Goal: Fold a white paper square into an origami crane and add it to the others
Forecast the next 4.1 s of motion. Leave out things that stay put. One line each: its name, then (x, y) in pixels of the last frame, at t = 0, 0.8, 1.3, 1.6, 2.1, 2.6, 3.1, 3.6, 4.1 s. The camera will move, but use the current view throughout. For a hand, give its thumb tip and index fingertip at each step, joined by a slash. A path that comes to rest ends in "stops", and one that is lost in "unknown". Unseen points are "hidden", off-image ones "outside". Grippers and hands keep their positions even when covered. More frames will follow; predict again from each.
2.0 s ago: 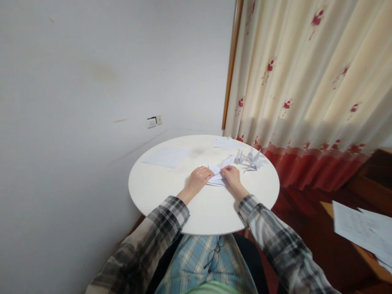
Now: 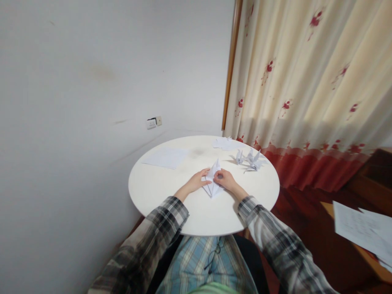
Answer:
left hand: (211, 183)/(211, 170) (212, 192)/(213, 170) (212, 194)/(211, 168) (209, 180)/(210, 171) (207, 181)/(208, 176) (208, 181)/(208, 176) stops
right hand: (215, 179)/(214, 180) (215, 180)/(215, 180) (215, 180)/(215, 180) (215, 181)/(215, 181) (214, 182)/(214, 182) (213, 180)/(213, 180) (214, 180)/(214, 180) (214, 175)/(218, 167) (215, 180)/(214, 172)

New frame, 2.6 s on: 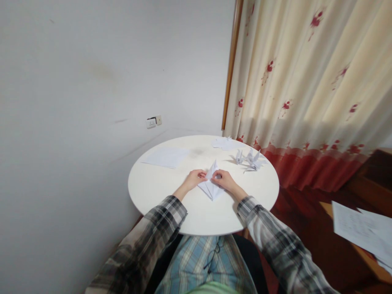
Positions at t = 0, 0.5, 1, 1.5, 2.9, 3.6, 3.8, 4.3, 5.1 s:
left hand: (208, 180)/(208, 176) (208, 180)/(208, 177) (207, 179)/(208, 178) (207, 180)/(209, 179) (209, 180)/(208, 181) (212, 177)/(211, 179) (213, 176)/(212, 178) (213, 176)/(214, 177) (212, 173)/(214, 174)
right hand: (213, 180)/(213, 179) (214, 180)/(214, 180) (214, 175)/(218, 166) (215, 180)/(214, 172) (211, 180)/(216, 180) (211, 180)/(211, 176) stops

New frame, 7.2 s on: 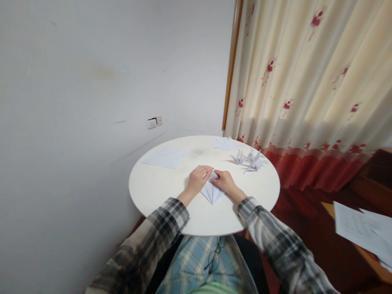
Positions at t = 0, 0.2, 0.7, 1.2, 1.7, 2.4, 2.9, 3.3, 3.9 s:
partly folded white origami paper: (212, 188) (211, 184) (212, 182) (213, 182) (212, 182) (210, 175) (210, 176) (210, 176) (212, 179)
left hand: (211, 172)/(214, 171) (210, 172)/(211, 168) (208, 174)/(209, 174) (210, 174)/(209, 175) (211, 175)/(211, 175) (206, 168)/(206, 168) (206, 169)/(205, 167) (207, 170)/(203, 165) (212, 174)/(209, 171)
right hand: (211, 179)/(213, 179) (213, 176)/(215, 176) (216, 172)/(217, 174) (216, 173)/(218, 175) (215, 173)/(217, 175) (218, 169)/(217, 170) (218, 169)/(218, 169) (217, 170)/(218, 169) (216, 173)/(216, 168)

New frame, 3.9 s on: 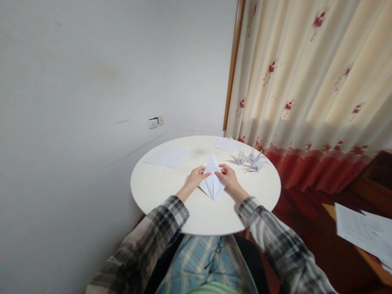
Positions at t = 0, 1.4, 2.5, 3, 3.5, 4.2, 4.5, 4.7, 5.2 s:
partly folded white origami paper: (213, 179) (211, 178) (212, 178) (210, 178) (211, 179) (211, 179) (215, 168) (214, 168) (212, 165)
left hand: (212, 174)/(209, 171) (211, 173)/(208, 170) (211, 173)/(209, 171) (207, 169)/(208, 172) (206, 169)/(207, 168) (205, 170)/(205, 168) (213, 175)/(212, 165) (212, 178)/(212, 164) (203, 174)/(208, 165)
right hand: (216, 173)/(216, 168) (216, 174)/(216, 170) (216, 174)/(216, 171) (216, 172)/(216, 171) (217, 171)/(217, 167) (218, 171)/(214, 169) (222, 166)/(218, 165) (222, 165)/(218, 164) (220, 165)/(221, 156)

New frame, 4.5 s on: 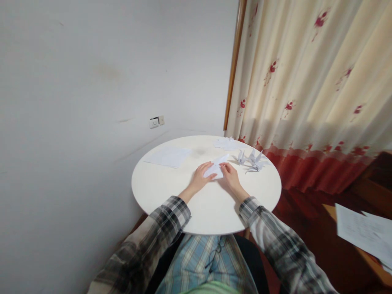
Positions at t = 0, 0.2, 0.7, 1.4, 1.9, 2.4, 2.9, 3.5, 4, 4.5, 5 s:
left hand: (214, 175)/(213, 165) (213, 178)/(213, 164) (204, 174)/(209, 166) (208, 170)/(209, 165) (207, 169)/(206, 164) (213, 177)/(212, 165) (211, 182)/(213, 166) (209, 177)/(211, 166) (205, 165)/(206, 166) (203, 176)/(208, 169) (205, 166)/(205, 169)
right hand: (222, 166)/(219, 166) (223, 165)/(218, 164) (221, 165)/(222, 156) (222, 166)/(224, 168) (221, 173)/(223, 170) (225, 172)/(221, 170) (227, 172)/(222, 169) (224, 170)/(219, 168) (224, 164)/(218, 169) (221, 176)/(215, 170) (218, 170)/(217, 174)

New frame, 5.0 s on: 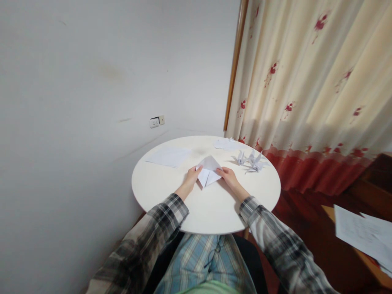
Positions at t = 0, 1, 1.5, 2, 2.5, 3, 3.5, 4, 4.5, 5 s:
left hand: (205, 166)/(204, 169) (201, 171)/(205, 169) (212, 180)/(217, 176) (210, 180)/(212, 174) (208, 178)/(207, 165) (206, 176)/(208, 167) (206, 179)/(210, 168) (210, 181)/(213, 173) (210, 180)/(213, 174) (210, 180)/(212, 179)

